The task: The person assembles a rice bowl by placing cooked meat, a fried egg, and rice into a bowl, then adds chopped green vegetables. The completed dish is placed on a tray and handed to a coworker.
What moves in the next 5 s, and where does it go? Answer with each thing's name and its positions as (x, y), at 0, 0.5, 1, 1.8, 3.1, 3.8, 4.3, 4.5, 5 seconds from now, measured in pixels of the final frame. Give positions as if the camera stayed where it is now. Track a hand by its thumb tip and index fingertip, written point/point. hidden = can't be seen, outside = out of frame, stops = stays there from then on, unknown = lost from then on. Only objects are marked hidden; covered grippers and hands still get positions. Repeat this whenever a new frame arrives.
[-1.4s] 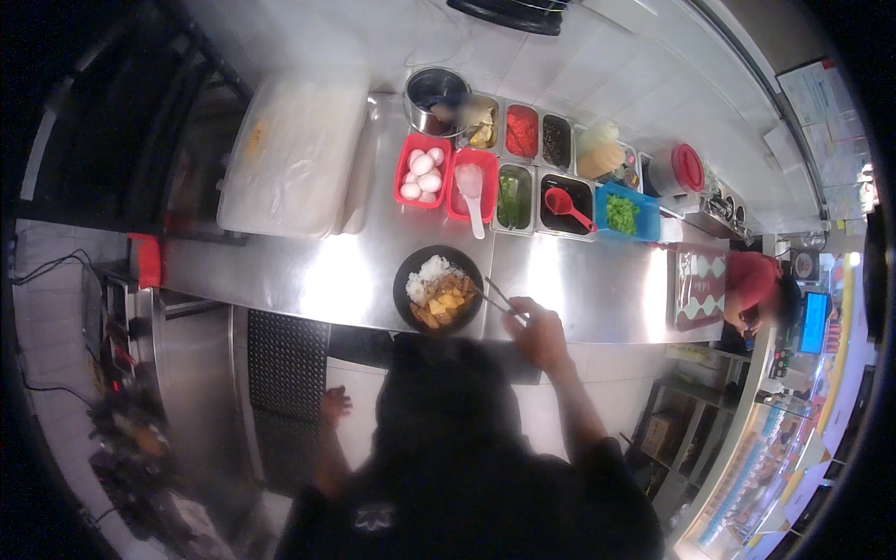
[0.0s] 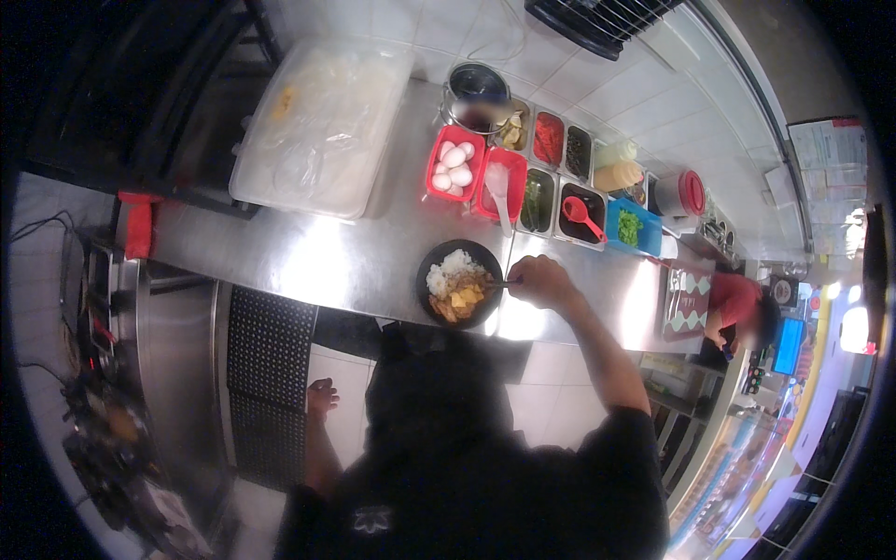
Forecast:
small metal tongs: (501, 284) (502, 281) (506, 280) (506, 294) (511, 289) (508, 276) (496, 322) (482, 327) (481, 330)
right hand: (513, 289)/(515, 286) (510, 286)/(512, 283) (515, 284)/(522, 281) (522, 296)/(528, 295) (533, 287)/(539, 290) (529, 273)/(528, 271) (503, 335)/(501, 321) (493, 337)/(493, 323) (492, 342)/(494, 328)

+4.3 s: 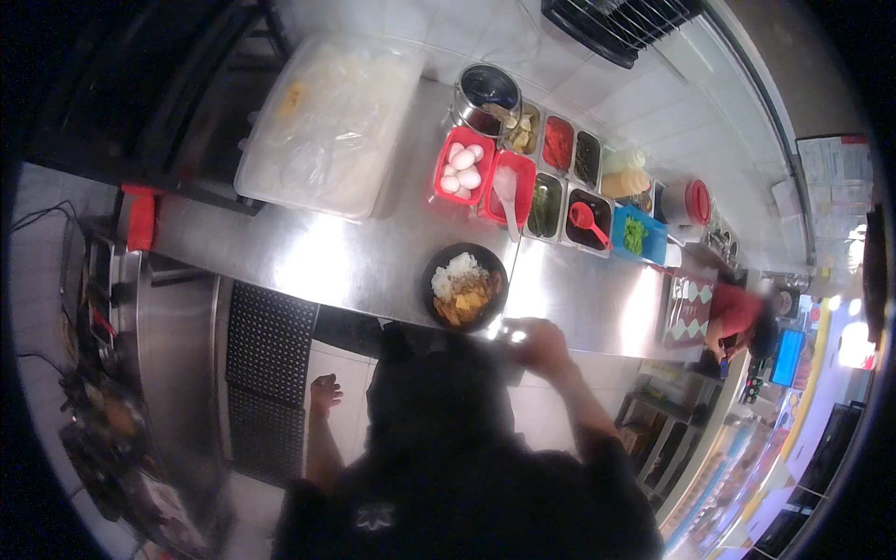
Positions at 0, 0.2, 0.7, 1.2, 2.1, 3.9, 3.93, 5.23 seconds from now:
small metal tongs: (500, 326) (486, 331) (484, 334) (503, 328) (492, 326) (470, 338) (469, 339) (458, 318)
right hand: (507, 339)/(505, 326) (496, 341)/(497, 327) (495, 347)/(498, 333) (504, 337)/(507, 322) (499, 339)/(499, 327) (474, 357)/(479, 339) (474, 357)/(479, 338) (468, 333)/(457, 313)

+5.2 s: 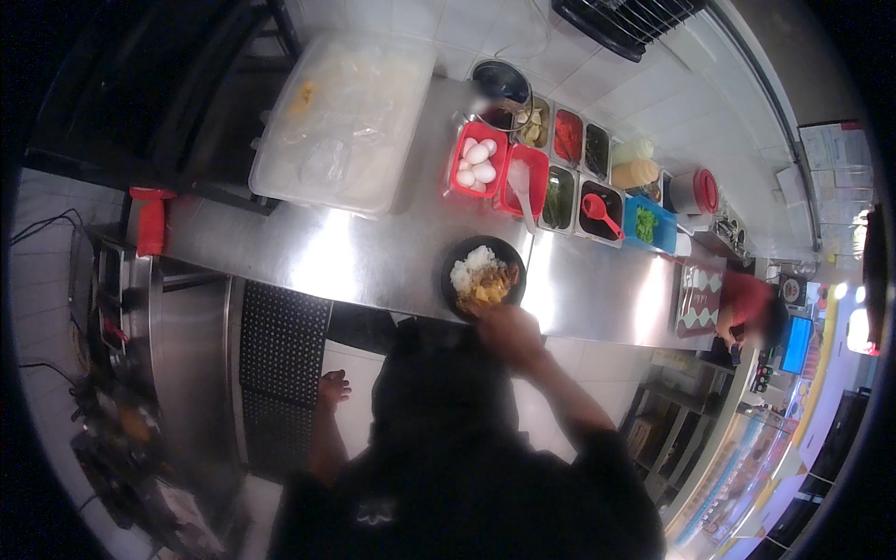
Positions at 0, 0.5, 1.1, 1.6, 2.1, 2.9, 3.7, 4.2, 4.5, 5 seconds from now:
black rice bowl: (483, 277) (483, 277) (483, 277) (483, 277) (483, 277) (483, 277) (483, 277) (479, 281) (485, 276) (555, 295)
small metal tongs: (477, 311) (477, 312) (484, 318) (482, 319) (492, 326) (492, 325) (651, 247) (630, 242) (630, 242) (633, 231)
left hand: (341, 371)/(342, 372) (341, 363)/(343, 364) (342, 374)/(343, 375) (338, 362)/(340, 364) (336, 362)/(343, 365) (333, 352)/(344, 358) (335, 348)/(343, 337) (400, 317)/(391, 309) (423, 310)/(411, 291) (492, 308)/(485, 294)
right hand: (488, 326)/(476, 306) (489, 327)/(485, 316) (499, 334)/(500, 333) (495, 336)/(497, 335) (503, 340)/(507, 332) (507, 337)/(511, 327) (649, 248)/(655, 252) (671, 159)/(669, 157) (647, 168)/(649, 165) (640, 238)/(641, 237)

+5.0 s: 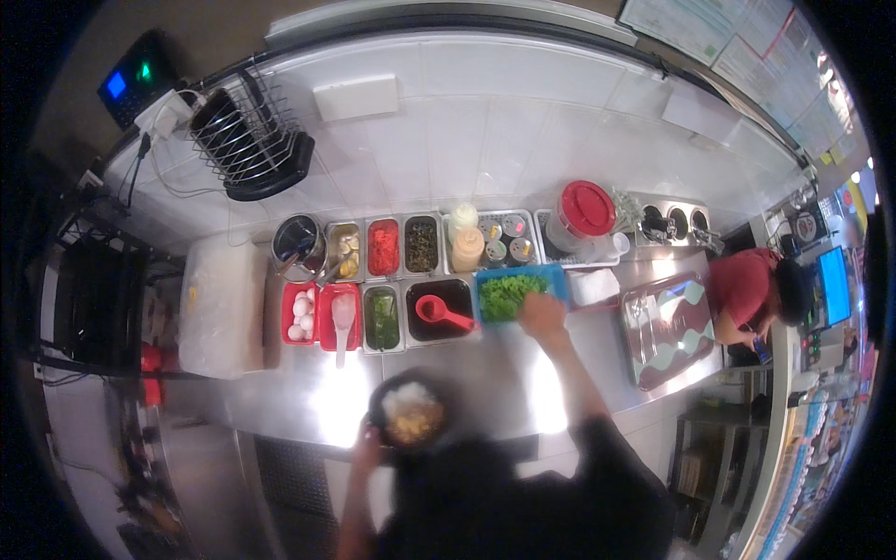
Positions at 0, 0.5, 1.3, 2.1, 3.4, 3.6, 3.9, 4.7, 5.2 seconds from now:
black rice bowl: (409, 412) (482, 387) (501, 379) stops
small metal tongs: (524, 301) (531, 295) (563, 338) (541, 378) (539, 299) (553, 301) (547, 337) (547, 361) (548, 353)
left hand: (374, 428)/(372, 415) (443, 385)/(442, 373) (422, 395)/(416, 383) (404, 410)/(393, 393) stops
right hand: (524, 309)/(530, 306) (542, 300)/(544, 301) (568, 346)/(569, 336) (545, 382)/(549, 380) (546, 303)/(550, 300) (563, 305)/(563, 297) (559, 343)/(559, 333) (555, 364)/(556, 357) (556, 349)/(559, 354)

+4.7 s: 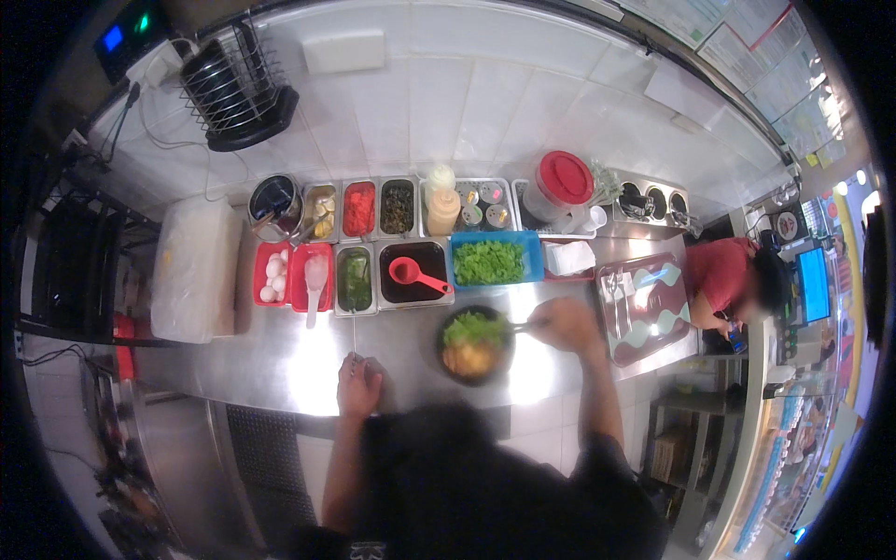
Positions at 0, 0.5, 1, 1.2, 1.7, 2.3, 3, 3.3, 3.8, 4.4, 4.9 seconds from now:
small metal tongs: (522, 326) (523, 319) (519, 299) (518, 291) (513, 272) stops
squeeze bottle of tan sauce: (444, 211) (444, 211) (444, 211) (446, 211) (547, 276) (538, 333) (515, 336) (498, 327) (499, 257) (449, 212) (447, 211)
right hand: (530, 331)/(532, 324) (532, 316)/(534, 322) (457, 234)/(480, 209) (431, 217)/(453, 201) (549, 269)/(544, 243) (535, 350)/(536, 319) (515, 351)/(511, 313) (499, 348)/(498, 310) (496, 254)/(501, 226) (452, 209)/(472, 189) (488, 203)/(507, 183)

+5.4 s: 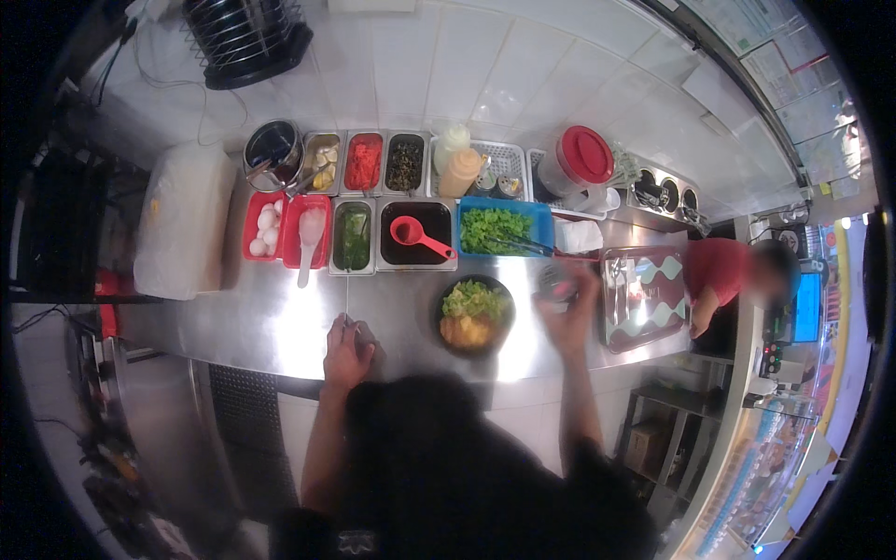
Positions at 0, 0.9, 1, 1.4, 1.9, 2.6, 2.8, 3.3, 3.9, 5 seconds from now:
metal seasoning shaker with pink label: (557, 287) (499, 295) (494, 294) (536, 222) (506, 162) (507, 160) (507, 160) (507, 160) (507, 160) hidden
metal seasoning shaker with orange label: hidden hidden hidden hidden hidden (541, 194) (542, 279) (485, 335) (504, 338) (491, 157)
right hand: (543, 295)/(565, 269) (498, 312)/(489, 286) (491, 314)/(483, 288) (512, 231)/(544, 207) (491, 160)/(514, 146) (524, 212)/(549, 184) (547, 292)/(552, 261) (476, 354)/(496, 320) (493, 354)/(508, 326) (478, 162)/(496, 148)

